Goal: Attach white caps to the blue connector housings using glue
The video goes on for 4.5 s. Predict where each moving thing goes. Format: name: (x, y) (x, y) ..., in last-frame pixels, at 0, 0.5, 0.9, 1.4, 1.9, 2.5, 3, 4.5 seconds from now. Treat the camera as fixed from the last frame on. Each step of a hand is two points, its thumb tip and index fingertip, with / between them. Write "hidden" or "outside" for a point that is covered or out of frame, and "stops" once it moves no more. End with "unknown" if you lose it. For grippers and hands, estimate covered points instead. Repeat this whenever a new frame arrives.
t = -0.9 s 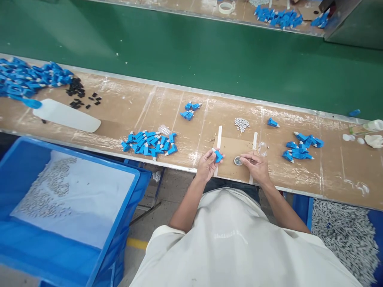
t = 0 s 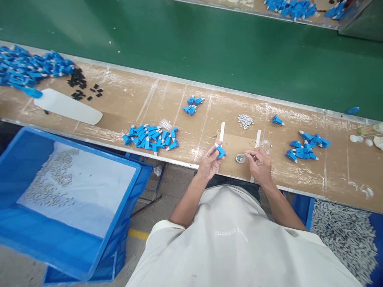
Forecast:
blue connector housing: (220, 151) (234, 158) (238, 161) (238, 163) (238, 163) (238, 164) (237, 164) (223, 150)
left hand: (222, 151)/(220, 142) (236, 153)/(235, 154) (239, 156)/(238, 157) (238, 158)/(239, 160) (239, 158)/(238, 159) (238, 159)/(239, 160) (236, 159)/(240, 160) (221, 145)/(224, 146)
right hand: (246, 154)/(244, 155) (261, 151)/(259, 150) (262, 156)/(260, 155) (257, 159)/(253, 159) (255, 160)/(251, 160) (251, 163)/(246, 162) (251, 160)/(245, 161) (255, 124)/(252, 126)

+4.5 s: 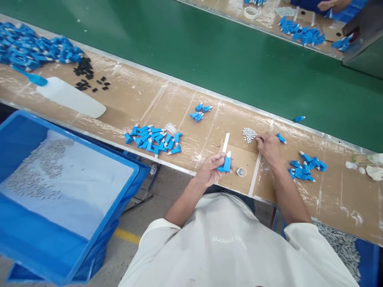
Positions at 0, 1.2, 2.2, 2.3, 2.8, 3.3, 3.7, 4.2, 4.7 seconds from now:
blue connector housing: (226, 164) (244, 167) (239, 167) (239, 167) (241, 167) (243, 170) (218, 130) hidden hidden
blue connector housing: (299, 119) (299, 119) (299, 119) (299, 119) (299, 119) (299, 119) (299, 119) (299, 119) (293, 87)
small white cap: (256, 138) (254, 162) (244, 165) (243, 165) (244, 164) hidden hidden hidden hidden
left hand: (225, 160)/(227, 159) (244, 164)/(244, 160) (240, 166)/(239, 160) (240, 166)/(239, 161) (242, 165)/(240, 162) (243, 168)/(241, 165) (219, 128)/(218, 126) unknown
right hand: (257, 138)/(254, 139) (257, 161)/(254, 164) (243, 163)/(244, 165) (242, 163)/(243, 166) (246, 164)/(244, 160) (247, 166)/(243, 161) (258, 164)/(254, 155) (275, 172)/(268, 167) (283, 177)/(273, 174)

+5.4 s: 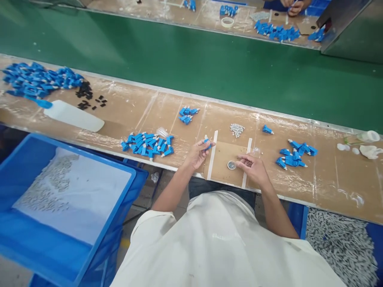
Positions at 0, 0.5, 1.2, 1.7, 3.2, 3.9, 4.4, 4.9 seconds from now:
blue connector housing: (208, 144) (206, 150) (206, 150) (217, 159) (228, 166) (226, 165) (210, 159) (210, 159)
left hand: (212, 142)/(209, 142) (212, 146)/(216, 147) (211, 150)/(212, 148) (222, 157)/(221, 159) (231, 163)/(232, 166) (228, 163)/(230, 164) (214, 158)/(215, 156) (215, 158)/(215, 157)
right hand: (235, 161)/(235, 158) (232, 160)/(230, 161) (233, 163)/(231, 162) (245, 158)/(245, 157) (242, 161)/(239, 162) (243, 161)/(241, 162) (239, 158)/(236, 155) (239, 136)/(236, 139)

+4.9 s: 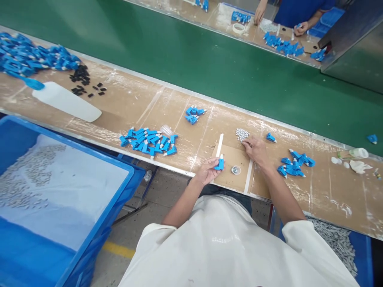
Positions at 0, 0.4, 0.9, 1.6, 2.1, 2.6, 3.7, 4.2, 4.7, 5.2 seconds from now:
blue connector housing: (220, 164) (220, 164) (223, 164) (229, 166) (230, 166) (229, 167) (232, 167) (232, 166) (217, 145) hidden
small white cap: hidden (240, 139) (255, 151) (253, 155) (245, 161) (236, 167) (235, 163) hidden hidden hidden
left hand: (220, 162)/(220, 161) (220, 162)/(220, 160) (223, 162)/(224, 160) (229, 163)/(231, 163) (230, 162)/(230, 162) (229, 164)/(230, 163) (232, 164)/(234, 164) (233, 164)/(233, 165) (218, 140)/(217, 140) (182, 105)/(182, 109)
right hand: (244, 142)/(240, 144) (241, 143)/(239, 145) (264, 159)/(264, 159) (257, 158)/(254, 157) (249, 160)/(246, 160) (239, 165)/(237, 166) (236, 164)/(233, 159) (237, 164)/(233, 159) (253, 157)/(247, 148) (299, 149)/(295, 149)

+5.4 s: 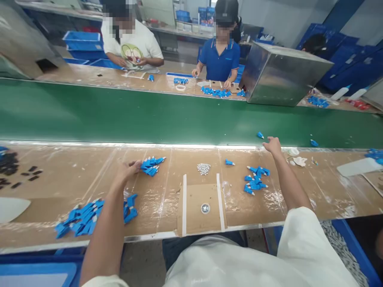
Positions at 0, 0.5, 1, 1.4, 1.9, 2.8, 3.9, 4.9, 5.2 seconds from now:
blue connector housing: (260, 136) (256, 132) (216, 196) (192, 217) (176, 214) (191, 216) (190, 220) (183, 217) (175, 210)
thin glue applicator stick: hidden hidden hidden hidden (208, 199) (207, 201) (202, 207) (202, 200) hidden
left hand: (140, 161)/(139, 164) (143, 203)/(144, 200) (210, 184)/(218, 193) (195, 210)/(199, 207) (178, 207)/(181, 205) (195, 207)/(199, 210) (195, 210)/(199, 215) (189, 208)/(193, 210) (181, 202)/(181, 204)
right hand: (262, 143)/(265, 139) (254, 133)/(255, 133) (224, 190)/(215, 190) (217, 194)/(215, 188) (201, 201)/(202, 200) (212, 196)/(211, 197) (206, 205)/(204, 206) (204, 201)/(203, 200) (211, 178)/(209, 177)

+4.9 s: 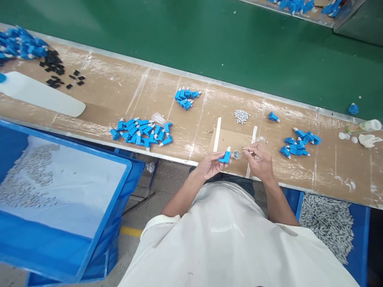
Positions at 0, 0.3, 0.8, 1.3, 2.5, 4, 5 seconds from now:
blue connector housing: (226, 157) (216, 150) (218, 150) (219, 151) (236, 153) (236, 153) (200, 107)
small white cap: hidden hidden (245, 122) (254, 124) (242, 149) (239, 149) hidden
left hand: (226, 153)/(230, 156) (218, 146)/(218, 147) (218, 145)/(219, 146) (220, 146)/(221, 149) (237, 147)/(237, 153) (240, 149)/(240, 156) (209, 127)/(208, 126)
right hand: (246, 151)/(242, 150) (253, 132)/(250, 131) (247, 123)/(243, 125) (250, 123)/(252, 128) (246, 147)/(242, 149) (241, 150)/(237, 146) (295, 111)/(297, 111)

